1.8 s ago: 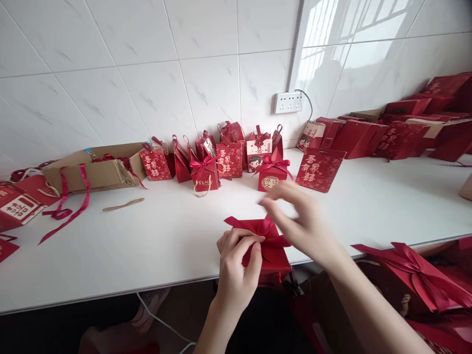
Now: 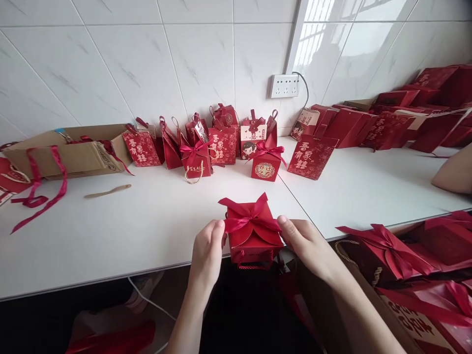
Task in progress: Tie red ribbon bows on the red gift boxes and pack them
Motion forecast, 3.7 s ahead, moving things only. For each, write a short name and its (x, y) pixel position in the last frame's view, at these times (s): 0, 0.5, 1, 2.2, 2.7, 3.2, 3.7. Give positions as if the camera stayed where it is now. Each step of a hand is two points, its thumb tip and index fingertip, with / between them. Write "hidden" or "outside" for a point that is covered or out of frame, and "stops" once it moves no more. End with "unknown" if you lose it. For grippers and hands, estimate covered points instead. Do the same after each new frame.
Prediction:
red petal-top gift box with ribbon bow: (253, 231) (257, 231) (256, 233) (260, 231) (283, 225) (323, 242) (354, 263)
left hand: (220, 218)/(219, 242) (228, 221)/(223, 240) (225, 226)/(222, 243) (233, 221)/(228, 214) (243, 247)/(238, 248) (296, 244)/(292, 252) (396, 336)/outside
right hand: (274, 216)/(298, 240) (279, 211)/(291, 233) (286, 211)/(291, 234) (267, 256)/(285, 196) (282, 249)/(324, 203) (314, 270)/(392, 225) (341, 287)/(465, 260)

